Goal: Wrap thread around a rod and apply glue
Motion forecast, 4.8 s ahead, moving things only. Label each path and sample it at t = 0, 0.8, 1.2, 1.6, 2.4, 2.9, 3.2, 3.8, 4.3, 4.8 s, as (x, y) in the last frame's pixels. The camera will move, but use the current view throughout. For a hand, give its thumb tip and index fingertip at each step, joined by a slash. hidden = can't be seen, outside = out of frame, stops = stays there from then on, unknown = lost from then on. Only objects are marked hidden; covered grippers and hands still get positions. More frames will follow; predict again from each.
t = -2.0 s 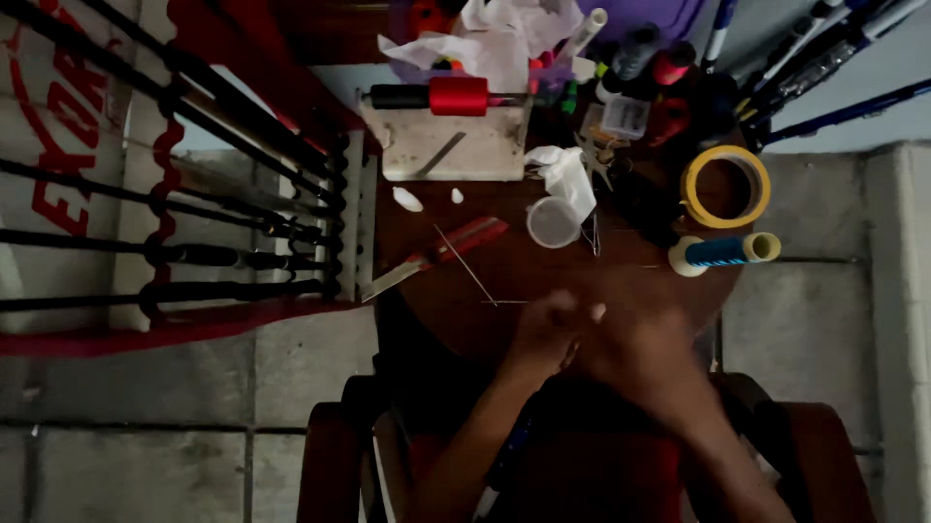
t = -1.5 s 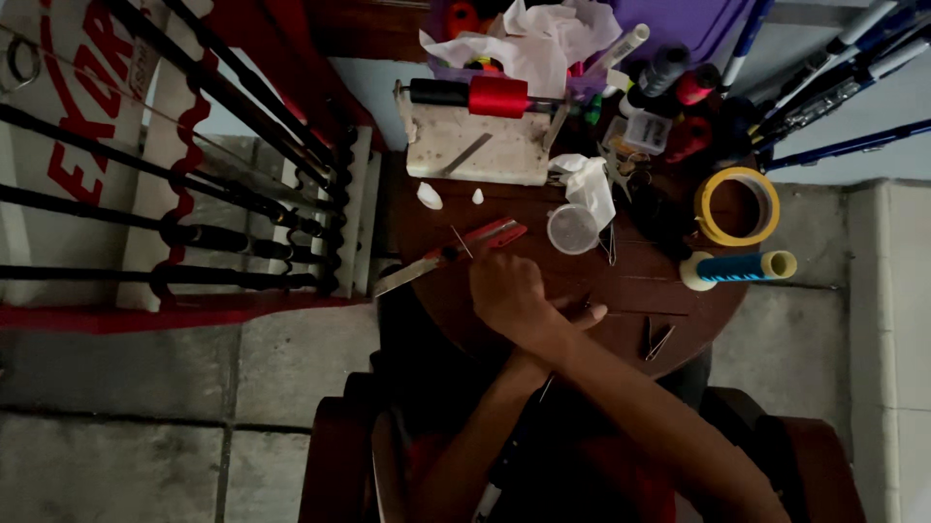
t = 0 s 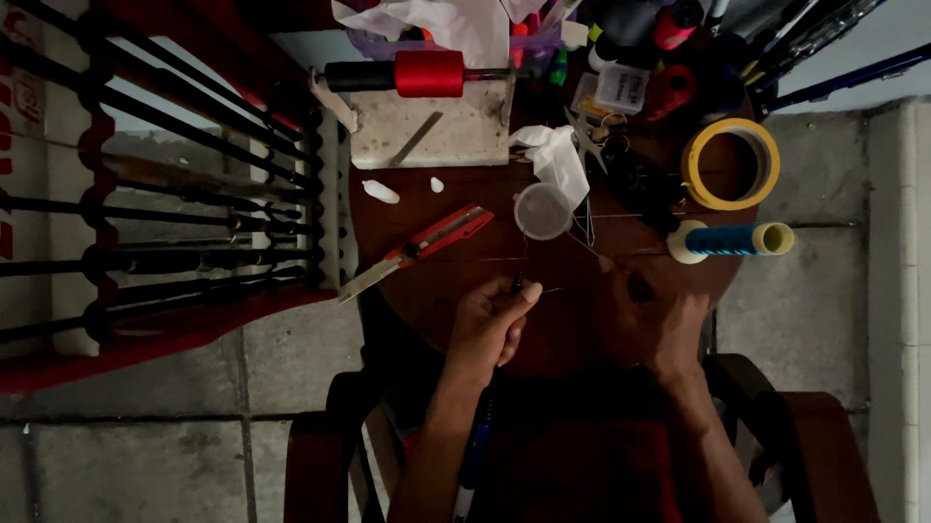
black and blue fishing rod: (492, 389) (493, 392) (499, 405) (508, 414) (508, 418) (500, 413) stops
thin glue applicator stick: (588, 247) (590, 248) (603, 304) (607, 346) (610, 346) (619, 294) (606, 244) (584, 239) (584, 240) (602, 254)
left hand: (538, 289)/(532, 301) (541, 291)/(536, 300) (556, 301)/(544, 319) (570, 316)/(565, 326) (571, 319)/(566, 330) (556, 306)/(548, 322) (549, 295)/(543, 300) (548, 295)/(545, 301) (548, 296)/(545, 301) (554, 303)/(548, 308)
right hand: (602, 261)/(611, 262) (606, 256)/(617, 255) (646, 330)/(651, 329) (641, 367)/(643, 357) (640, 367)/(644, 358) (662, 327)/(664, 325) (640, 260)/(639, 262) (608, 254)/(622, 249) (601, 254)/(618, 253) (630, 276)/(629, 274)

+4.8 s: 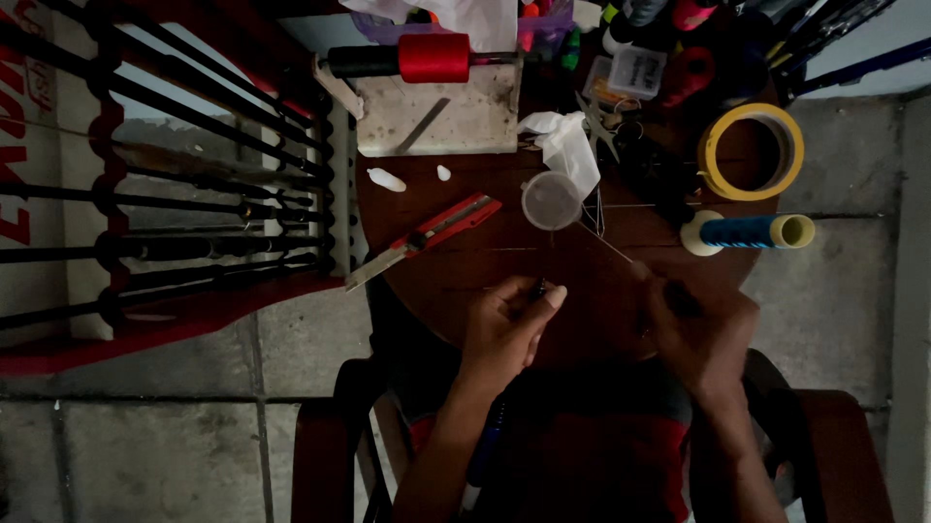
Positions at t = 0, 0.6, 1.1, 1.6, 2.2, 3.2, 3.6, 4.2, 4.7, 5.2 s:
black and blue fishing rod: (503, 398) (514, 414) (530, 426) (532, 426) (531, 426) (533, 405) (517, 406) (525, 409) (544, 423) (550, 423)
thin glue applicator stick: (610, 245) (648, 305) (632, 360) (624, 350) (626, 351) (444, 226) (439, 239) (459, 253) stops
metal nail clipper: (654, 315) (654, 315) (654, 315) (654, 315) (654, 315) (654, 315) (654, 315) (678, 327) (709, 343) (675, 338)
left hand: (560, 295)/(554, 301) (568, 305)/(567, 302) (587, 342)/(579, 313) (590, 342)/(580, 311) (596, 352)/(580, 312) (586, 294)/(572, 275) (578, 293)/(566, 280) (585, 311)/(582, 302) (619, 332)/(615, 315) (628, 339)/(617, 343)
right hand: (638, 269)/(638, 266) (696, 346)/(700, 352) (684, 397)/(692, 397) (677, 388)/(680, 389) (684, 390)/(680, 389) (464, 268)/(475, 265) (459, 271)/(466, 263) (636, 315)/(674, 316) (716, 358)/(697, 358) (674, 369)/(724, 339)

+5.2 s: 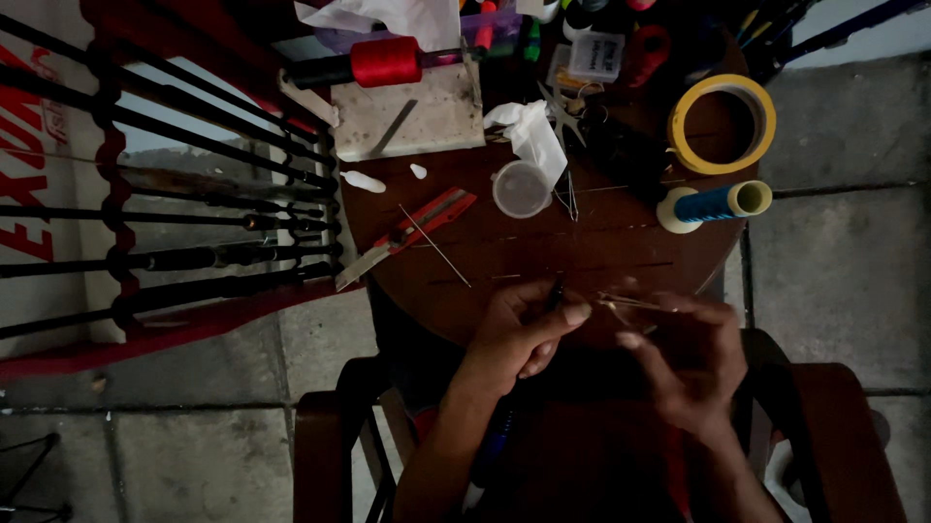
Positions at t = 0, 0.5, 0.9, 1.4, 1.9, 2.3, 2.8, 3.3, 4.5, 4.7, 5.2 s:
black and blue fishing rod: (509, 398) (514, 399) (514, 402) (514, 402) (488, 390) (481, 390) (488, 400) (516, 402) stops
metal nail clipper: (630, 309) (611, 313) (606, 314) (604, 313) (664, 301) (635, 288) (620, 308) (620, 308) (620, 308) (620, 308) hidden
thin strand of wrapping thread: hidden hidden hidden hidden hidden hidden hidden (580, 287) (589, 262) (591, 257) (589, 285)
left hand: (581, 313)/(574, 318) (585, 322)/(578, 326) (584, 325)/(588, 319) (587, 327)/(597, 312) (554, 298)/(546, 305) (540, 295)/(539, 291) (555, 311)/(552, 308) (571, 323)/(571, 313) (577, 318)/(573, 294) (574, 295)/(565, 278) (571, 292)/(558, 254)
right hand: (626, 339)/(670, 306) (606, 345)/(642, 317) (608, 346)/(639, 320) (609, 342)/(637, 320) (641, 297)/(682, 267) (607, 284)/(640, 289) (569, 328)/(566, 316) (587, 295)/(598, 284) (606, 271)/(600, 262) (611, 274)/(611, 279) (612, 292)/(604, 286)

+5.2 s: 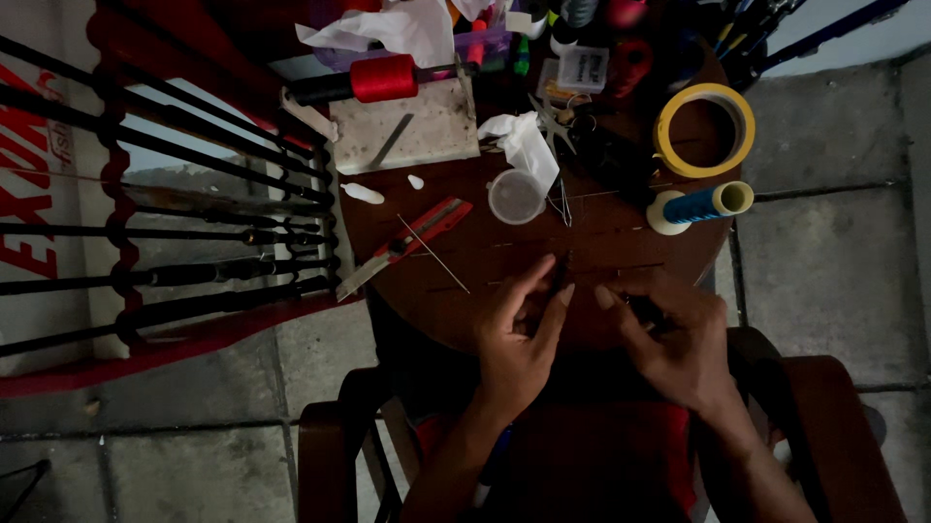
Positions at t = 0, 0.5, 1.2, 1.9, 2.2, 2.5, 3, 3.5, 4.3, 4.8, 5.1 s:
left hand: (568, 290)/(554, 254) (576, 298)/(560, 258) (581, 300)/(566, 259) (579, 296)/(568, 261) (580, 297)/(568, 259) (578, 297)/(565, 259) (576, 300)/(563, 265) (580, 306)/(569, 272) (581, 313)/(570, 280) (576, 323)/(575, 286) (577, 323)/(574, 287)
right hand: (606, 288)/(599, 282) (619, 296)/(603, 286) (618, 295)/(608, 301) (621, 291)/(611, 288) (621, 295)/(612, 289) (619, 290)/(609, 286) (621, 288)/(611, 290) (619, 281)/(605, 286) (621, 286)/(611, 294) stops

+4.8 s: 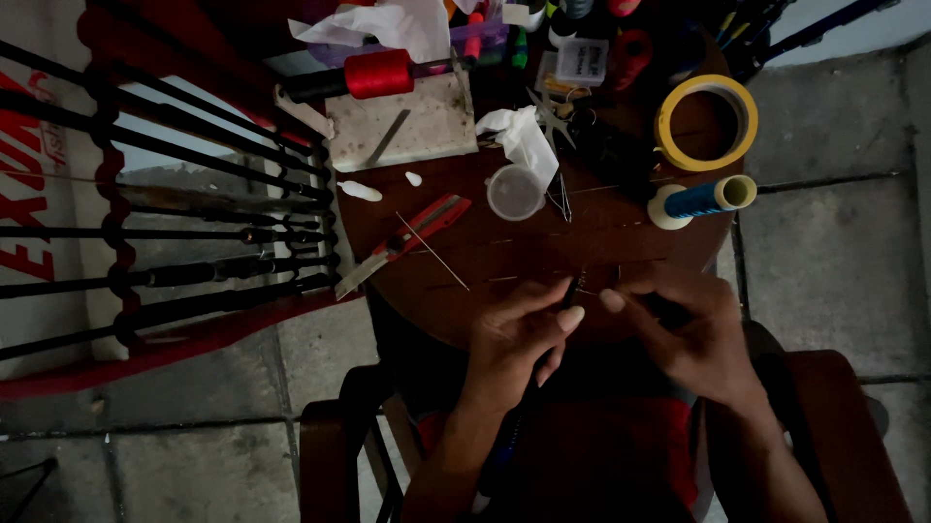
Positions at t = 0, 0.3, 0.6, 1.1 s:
left hand: (574, 320)/(572, 283) (575, 320)/(572, 284) (575, 322)/(576, 287) (571, 301)/(565, 272)
right hand: (613, 293)/(608, 296) (615, 286)/(606, 293) (597, 300)/(593, 297) (581, 318)/(556, 307)

